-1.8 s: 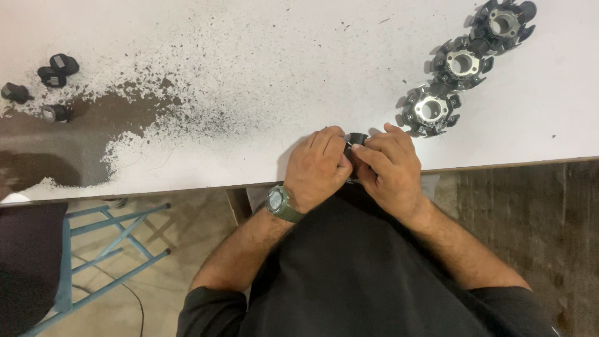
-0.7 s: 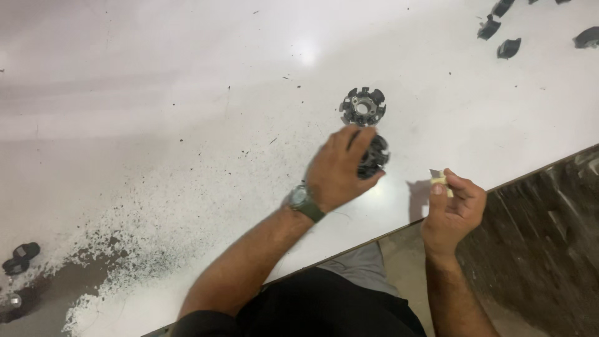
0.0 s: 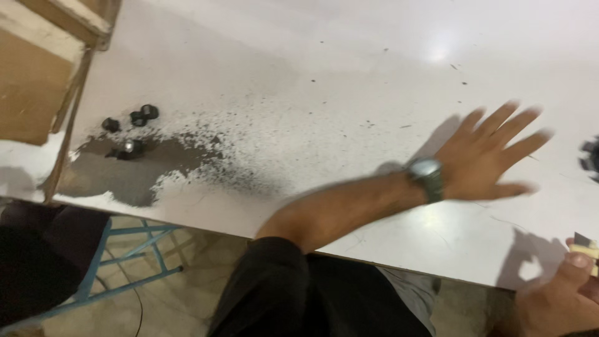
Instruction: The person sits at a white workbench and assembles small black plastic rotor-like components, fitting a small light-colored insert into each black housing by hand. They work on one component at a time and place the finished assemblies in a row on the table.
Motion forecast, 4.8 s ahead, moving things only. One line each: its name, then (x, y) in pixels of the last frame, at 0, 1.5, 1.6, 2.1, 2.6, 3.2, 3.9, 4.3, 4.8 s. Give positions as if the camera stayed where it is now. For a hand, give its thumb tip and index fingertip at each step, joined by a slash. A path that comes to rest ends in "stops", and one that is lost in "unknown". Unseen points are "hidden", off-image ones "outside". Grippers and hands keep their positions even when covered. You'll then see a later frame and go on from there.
small blade with cream taped handle: (584, 249) (432, 229) (420, 228) (358, 208) (359, 215) (368, 220) (367, 262) stops
small black coil bobbin: (110, 124) (110, 124) (110, 124) (335, 193) (353, 227) (358, 231) stops
left hand: (531, 190)/(549, 129) (312, 173)/(308, 144) (315, 203)/(303, 172) (313, 207)/(332, 182) (335, 235)/(347, 222) (342, 245)/(346, 240) (344, 244)/(343, 238) (344, 242)/(344, 241) (343, 240)/(342, 235)
right hand: (570, 254)/(578, 247) (432, 234)/(439, 221) (420, 234)/(426, 223) (341, 233)/(351, 213) (346, 243)/(354, 221) (354, 248)/(361, 225) (359, 254)/(363, 249) stops

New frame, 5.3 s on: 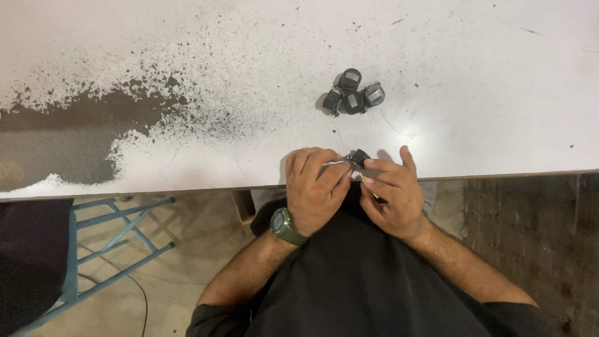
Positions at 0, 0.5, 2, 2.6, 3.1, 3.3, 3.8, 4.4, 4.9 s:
small blade with cream taped handle: (376, 194) (382, 192) hidden (368, 144) (369, 146) (370, 147) (376, 190) (406, 160) (381, 139)
small black coil bobbin: (358, 158) (359, 159) (355, 155) (358, 162) (359, 162) (359, 164) (361, 167) (392, 132) (459, 75)
small black coil bobbin: (331, 101) (331, 101) (331, 101) (331, 101) (331, 101) (331, 101) (331, 101) (331, 101) (345, 149)
left hand: (347, 172)/(346, 165) (349, 170)/(349, 163) (335, 171)/(336, 157) (340, 167)/(342, 157) (349, 173)/(352, 165) (343, 164)/(343, 155) (349, 175)/(343, 170) (346, 152)/(334, 134) (336, 159)/(350, 134)
right hand: (364, 183)/(369, 182) (369, 181)/(373, 177) (365, 176)/(360, 170) (358, 174)/(362, 153) (356, 175)/(363, 155) (358, 176)/(364, 155) (365, 184)/(371, 178) (398, 152)/(399, 144) (371, 172)/(374, 149)

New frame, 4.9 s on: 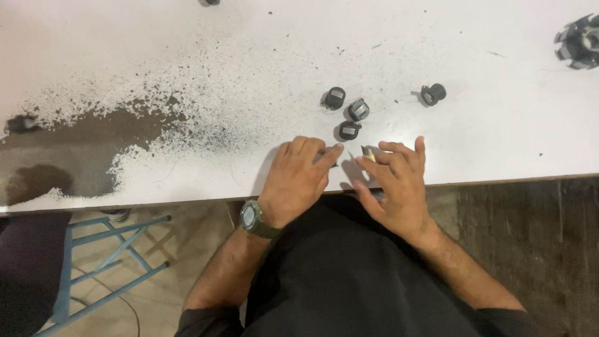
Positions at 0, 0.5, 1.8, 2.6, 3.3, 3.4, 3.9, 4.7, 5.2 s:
small blade with cream taped handle: (367, 153) (367, 155) (365, 201) (366, 200) (363, 200) (363, 200) (378, 145) (363, 157) (363, 160)
small black coil bobbin: (332, 161) (347, 174) (346, 173) (347, 173) (345, 173) (345, 173) (349, 168) (349, 171) (349, 175)
left hand: (325, 172)/(338, 148) (334, 188)/(331, 179) (338, 182)/(337, 176) (340, 183)/(341, 178) (334, 185)/(334, 179) (334, 185)/(334, 179) (343, 168)/(336, 160) (334, 176)/(333, 169) (336, 173)/(334, 167)
right hand: (359, 184)/(360, 162) (350, 190)/(358, 164) (353, 193)/(356, 188) (353, 192)/(356, 187) (353, 189)/(354, 188) (353, 189)/(352, 186) (355, 184)/(368, 157) (348, 184)/(358, 165) (349, 186)/(357, 169)

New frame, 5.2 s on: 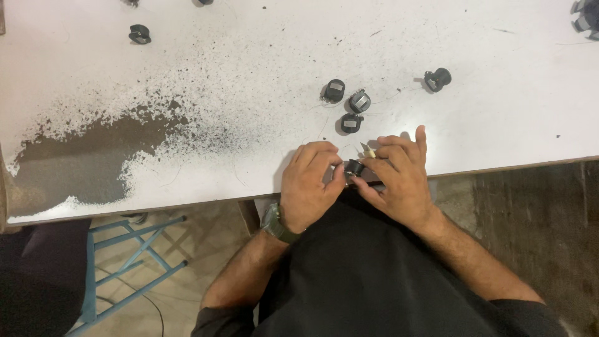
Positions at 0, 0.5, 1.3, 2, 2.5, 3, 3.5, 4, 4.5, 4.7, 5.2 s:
small blade with cream taped handle: (369, 152) (373, 193) (469, 125) (364, 146) (364, 145) (370, 151) (375, 145) (372, 190) stops
small black coil bobbin: (354, 168) (355, 171) (507, 75) stops
small black coil bobbin: (351, 123) (351, 123) (350, 122) (350, 166) stops
left hand: (341, 167)/(338, 161) (346, 178)/(339, 173) (363, 134)/(340, 111) (333, 164)/(336, 123) (354, 209)/(363, 192) (343, 181)/(345, 170) (340, 179)/(344, 171) (344, 178)/(341, 170) (346, 180)/(346, 177) (346, 177)/(345, 171) (342, 180)/(342, 175)
right hand: (355, 179)/(363, 162) (362, 188)/(365, 180) (463, 137)/(466, 130) (358, 178)/(360, 157) (355, 178)/(360, 157) (356, 179)/(367, 161) (357, 183)/(367, 159) (363, 187)/(365, 178) (358, 185)/(362, 180) stops

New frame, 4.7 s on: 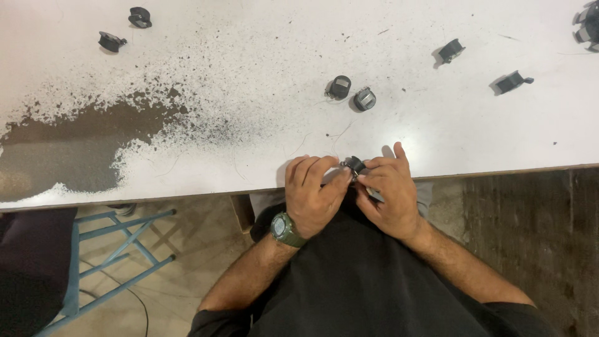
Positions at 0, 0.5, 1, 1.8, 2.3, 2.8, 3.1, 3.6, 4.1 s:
small blade with cream taped handle: (372, 192) (372, 192) (371, 193) (369, 196) (380, 145) (367, 150) (365, 151) stops
left hand: (346, 176)/(346, 170) (342, 179)/(343, 173) (345, 173)/(343, 170) (341, 177)/(341, 170) (345, 174)/(341, 150) (339, 174)/(340, 167) (342, 166)/(338, 159) (333, 169)/(333, 160) (337, 169)/(332, 162)
right hand: (359, 185)/(363, 180) (358, 183)/(362, 179) (357, 185)/(361, 182) (358, 183)/(358, 181) (371, 176)/(371, 157) (355, 177)/(360, 158) (355, 178)/(358, 160) stops

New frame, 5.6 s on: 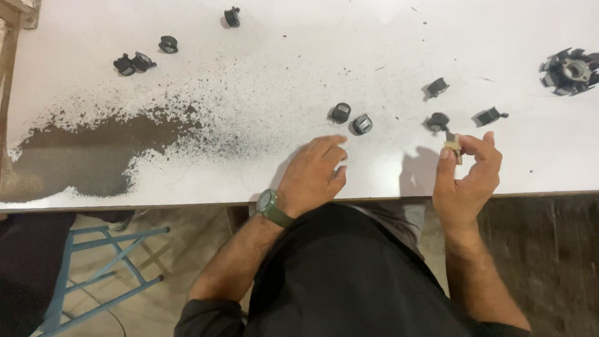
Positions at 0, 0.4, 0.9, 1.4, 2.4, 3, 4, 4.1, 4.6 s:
small blade with cream taped handle: (452, 144) (384, 107) (370, 151) (362, 153) (361, 195) (365, 200) (367, 205) (367, 205) (365, 196)
small black coil bobbin: (361, 124) (363, 124) (360, 169) (353, 169) (348, 173) (350, 173) (346, 172) (346, 172) (347, 168)
left hand: (343, 171)/(342, 157) (343, 181)/(340, 164) (361, 192)/(348, 150) (352, 183)/(349, 156) (342, 188)/(339, 180) (343, 186)/(344, 182) (339, 185)/(337, 178) stops
right hand: (448, 150)/(461, 143) (358, 138)/(372, 116) (364, 185)/(358, 159) (352, 188)/(355, 159) (359, 196)/(360, 185) (354, 196)/(356, 188) (357, 194)/(356, 189) (356, 192)/(356, 189) (357, 188)/(353, 182)

